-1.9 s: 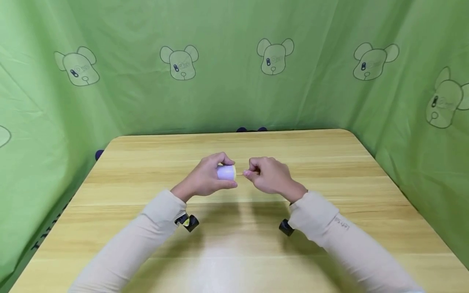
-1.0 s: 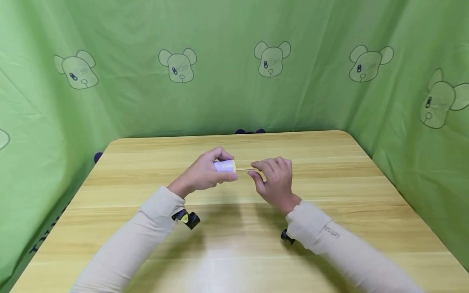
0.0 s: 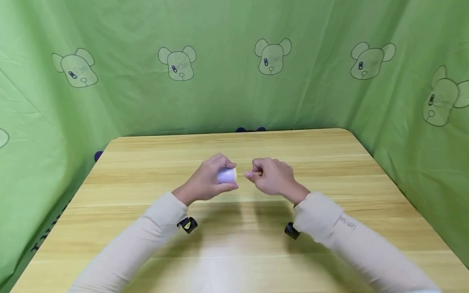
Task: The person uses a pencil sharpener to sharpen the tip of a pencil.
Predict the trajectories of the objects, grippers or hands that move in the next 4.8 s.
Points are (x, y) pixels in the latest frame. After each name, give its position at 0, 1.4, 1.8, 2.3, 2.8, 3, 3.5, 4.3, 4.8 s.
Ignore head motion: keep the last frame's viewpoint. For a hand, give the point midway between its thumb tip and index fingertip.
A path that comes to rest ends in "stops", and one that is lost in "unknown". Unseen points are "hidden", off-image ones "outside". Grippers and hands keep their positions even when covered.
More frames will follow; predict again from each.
purple pencil sharpener with yellow lid: (226, 175) (224, 172) (226, 176) (221, 166) (225, 172) (227, 172) (231, 177) (225, 168) (223, 169)
left hand: (247, 178) (246, 174) (245, 177) (243, 168) (247, 174) (249, 175) (250, 179) (246, 168) (246, 171)
right hand: (263, 175) (257, 169) (257, 173) (258, 165) (262, 172) (263, 173) (264, 177) (262, 165) (263, 169)

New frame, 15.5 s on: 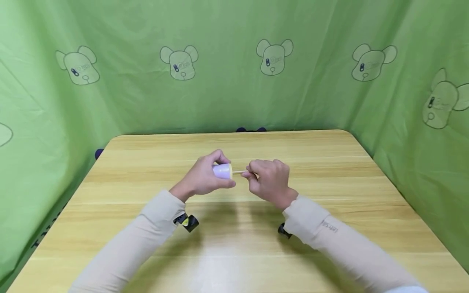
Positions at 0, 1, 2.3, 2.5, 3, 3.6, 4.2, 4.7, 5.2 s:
purple pencil sharpener with yellow lid: (222, 171) (223, 167) (228, 181) (229, 176) (223, 167) (225, 170) (224, 168) (225, 166) (222, 170)
yellow wooden pencil: (254, 172) (255, 168) (258, 181) (259, 175) (256, 168) (257, 170) (256, 167) (257, 164) (254, 170)

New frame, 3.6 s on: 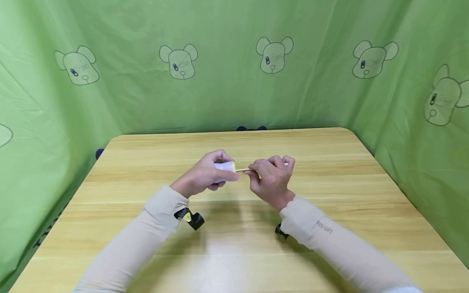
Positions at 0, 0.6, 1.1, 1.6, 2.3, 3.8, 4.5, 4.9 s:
right hand: (259, 165) (255, 166) (254, 166) (258, 167) (256, 168) (251, 172) (253, 169) (252, 169)

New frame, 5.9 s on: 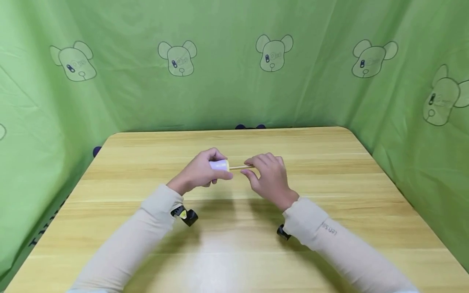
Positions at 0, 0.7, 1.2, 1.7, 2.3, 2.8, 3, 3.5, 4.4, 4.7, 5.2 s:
purple pencil sharpener with yellow lid: (219, 165) (223, 171) (228, 179) (227, 172) (226, 170) (217, 163) (214, 163) (216, 165) (211, 168) (209, 170) (209, 176)
yellow wooden pencil: (251, 167) (255, 173) (258, 177) (257, 173) (257, 171) (260, 170) (262, 168) (263, 166) (280, 171) (282, 173) (282, 180)
left hand: (241, 169) (244, 174) (247, 180) (246, 174) (247, 173) (238, 165) (237, 165) (237, 167) (228, 170) (228, 172) (226, 179)
right hand: (253, 167) (260, 174) (260, 178) (254, 173) (255, 172) (263, 170) (266, 170) (270, 166) (286, 167) (289, 167) (290, 173)

